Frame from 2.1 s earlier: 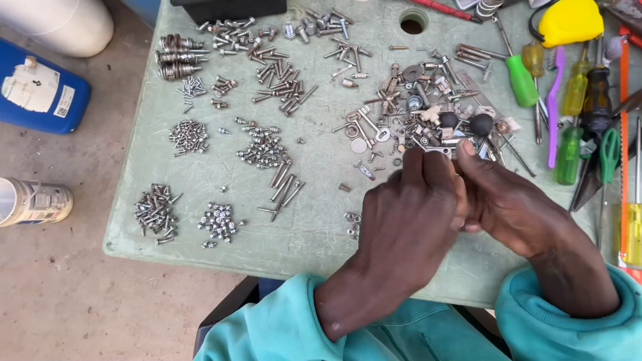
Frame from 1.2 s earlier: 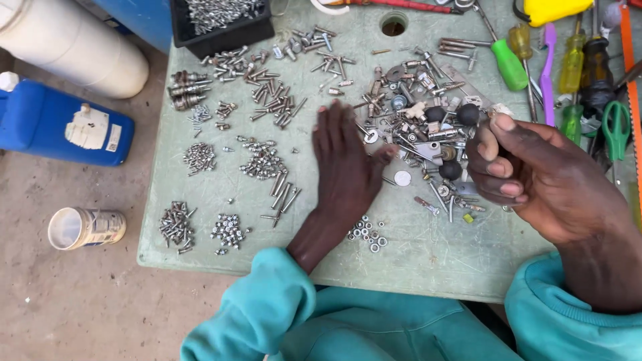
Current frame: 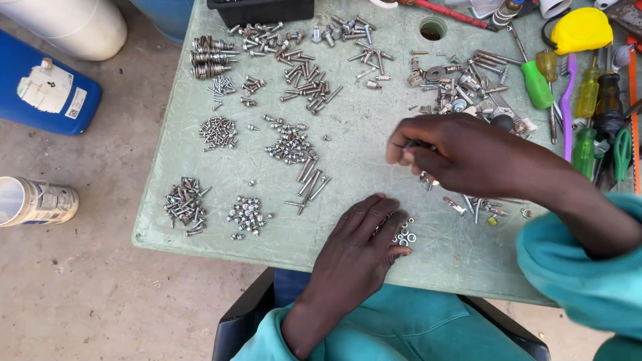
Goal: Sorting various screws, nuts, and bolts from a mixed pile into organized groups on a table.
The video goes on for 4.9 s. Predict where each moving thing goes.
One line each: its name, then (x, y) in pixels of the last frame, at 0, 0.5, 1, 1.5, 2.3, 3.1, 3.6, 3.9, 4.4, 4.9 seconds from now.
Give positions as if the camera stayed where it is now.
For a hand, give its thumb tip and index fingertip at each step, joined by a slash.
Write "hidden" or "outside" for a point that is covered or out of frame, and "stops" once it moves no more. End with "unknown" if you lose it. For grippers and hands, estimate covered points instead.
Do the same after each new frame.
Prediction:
left hand: (412, 249)/(405, 215) (399, 248)/(393, 218) (401, 246)/(398, 215) (391, 240)/(390, 198) (420, 150)/(451, 142) (397, 156)/(441, 131) (453, 116)/(462, 104) (419, 101)/(420, 106) (420, 105)/(420, 104) (421, 100)/(427, 96)
right hand: (409, 154)/(396, 165) (376, 160)/(353, 131) (416, 97)/(412, 89) (451, 79)/(448, 75) (531, 136)/(500, 122) (518, 135)/(488, 119) (456, 136)/(460, 124) (452, 105)/(447, 102) (472, 134)/(435, 112) (464, 138)/(466, 125)

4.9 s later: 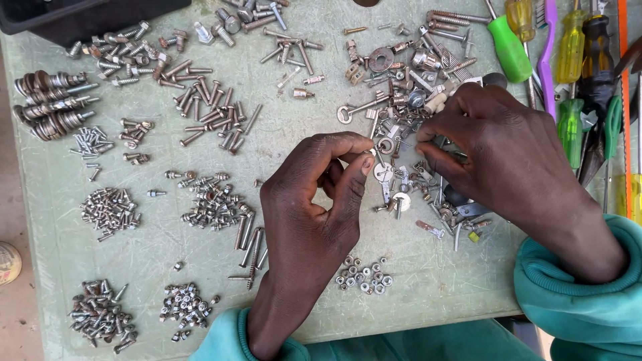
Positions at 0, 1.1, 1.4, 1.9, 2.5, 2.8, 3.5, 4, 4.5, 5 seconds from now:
long bolt with stacked washers and nuts: hidden hidden hidden hidden hidden hidden hidden hidden (53, 92) (224, 243)
small metal washers: hidden (389, 175) (395, 174) (359, 152) (302, 193) (303, 185) hidden hidden hidden hidden
left hand: (365, 157)/(372, 148) (388, 178)/(390, 168) (388, 177)/(393, 172) (354, 153)/(354, 147) (290, 192)/(307, 183) (280, 203)/(304, 184) (95, 302)/(110, 287) (24, 163)/(30, 163) (42, 113)/(53, 100) (210, 244)/(219, 222)
right hand: (429, 152)/(428, 134) (397, 187)/(399, 178) (416, 175)/(391, 154) (437, 130)/(424, 120) (431, 136)/(415, 125) (425, 148)/(403, 137) (392, 154)/(381, 146) (386, 150)/(393, 143) (410, 138)/(408, 125) (405, 212)/(381, 175)

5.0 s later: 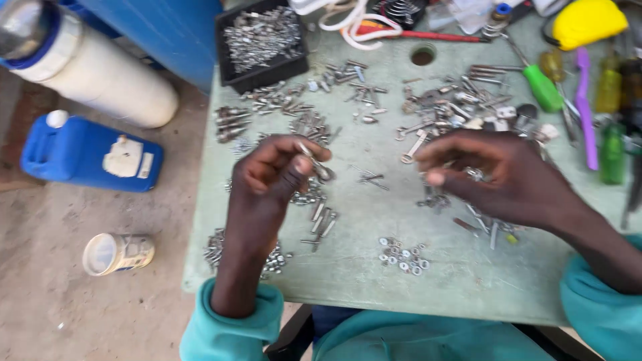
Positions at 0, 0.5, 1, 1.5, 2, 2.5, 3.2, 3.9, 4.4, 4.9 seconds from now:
long bolt with stacked washers and nuts: (316, 163) (408, 185) (406, 198) (408, 210) (429, 194) (419, 202) (420, 201) (423, 201) (420, 203) hidden
left hand: (311, 158)/(315, 156) (412, 187)/(411, 181) (409, 208)/(401, 184) (394, 207)/(404, 199) (411, 206)/(391, 219) (392, 200)/(401, 193) (376, 172)/(379, 190) (398, 183)/(396, 195) (408, 191)/(402, 201) (408, 181)/(393, 203)
right hand: (431, 180)/(418, 160) (419, 201)/(411, 194) (413, 210)/(404, 201) (419, 205)/(399, 212) (415, 204)/(404, 211) (420, 198)/(408, 211) (418, 199)/(412, 209) (421, 196)/(412, 208) (416, 200)/(411, 213) (414, 210)/(390, 212)

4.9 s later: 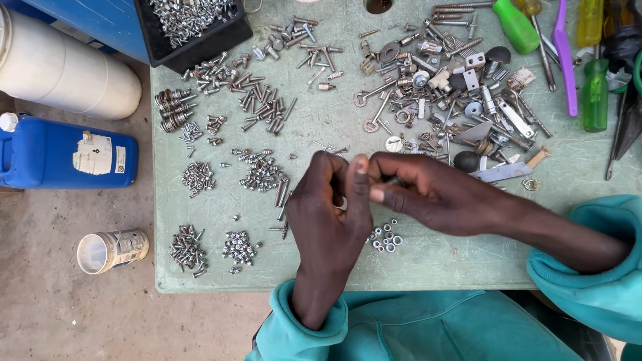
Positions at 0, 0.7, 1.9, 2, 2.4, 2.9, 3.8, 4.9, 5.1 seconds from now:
long bolt with stacked washers and nuts: hidden hidden hidden hidden (370, 186) (371, 183) (337, 185) (347, 191) (348, 190)
left hand: (360, 162)/(348, 187) (356, 167)/(352, 184) (369, 179)/(352, 197) (367, 176)/(348, 202) (378, 196)/(365, 187) (322, 178)/(335, 190) (333, 188)/(340, 181) (331, 211)/(348, 191) (324, 215)/(350, 190)
right hand: (371, 192)/(351, 194) (371, 198)/(366, 210) (378, 174)/(379, 193) (377, 179)/(376, 199) (379, 177)/(379, 192) (380, 181)/(373, 184) (411, 116)/(410, 108) (386, 126)/(376, 122) (386, 129)/(383, 123)

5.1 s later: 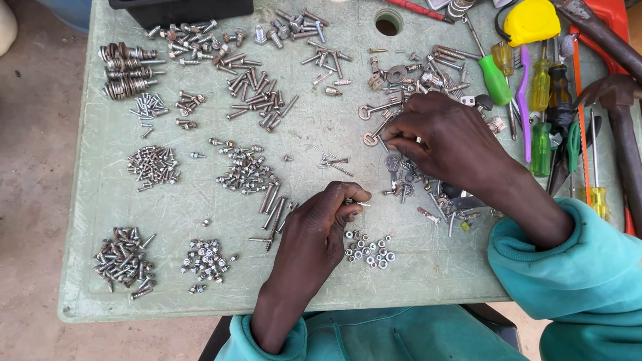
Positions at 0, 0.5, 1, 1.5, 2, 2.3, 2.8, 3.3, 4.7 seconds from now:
long bolt with stacked washers and nuts: (358, 203) (352, 197) (355, 195) (349, 195) (346, 193) (317, 195) (338, 199) hidden (350, 196)
small metal washer: hidden hidden (370, 189) (361, 196) (357, 195) (344, 196) (361, 195) hidden hidden
left hand: (325, 227)/(363, 202) (332, 207)/(361, 196) (331, 210)/(359, 195) (332, 211)/(354, 190) (338, 200)/(356, 185) (317, 191)/(316, 196) (345, 201)/(336, 201) (362, 195)/(366, 187) (347, 203)/(349, 178)
right hand: (390, 145)/(387, 139) (429, 107)/(438, 108) (381, 187)/(364, 181) (369, 196)/(350, 191) (368, 196)/(356, 188) (355, 206)/(353, 197) (365, 212)/(364, 206) (362, 208)/(376, 187) (362, 217)/(348, 187)

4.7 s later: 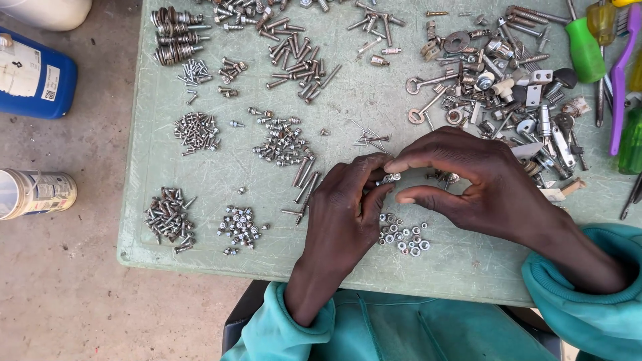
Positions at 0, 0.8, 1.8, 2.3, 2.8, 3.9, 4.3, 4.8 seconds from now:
long bolt with stacked washers and nuts: (388, 178) (387, 176) (388, 178) (394, 179) (399, 183) (394, 187) (395, 187) (372, 99)
left hand: (384, 186)/(389, 159) (385, 184)/(386, 167) (384, 185)/(383, 164) (392, 186)/(386, 162) (395, 189)/(393, 170) (387, 194)/(387, 160) (387, 195)/(388, 162) (364, 217)/(334, 181)
right hand: (399, 202)/(386, 169) (416, 195)/(418, 185) (404, 184)/(417, 175) (397, 193)/(409, 165) (410, 188)/(419, 179) (403, 198)/(410, 186) (409, 205)/(401, 177) (404, 93)/(414, 95)

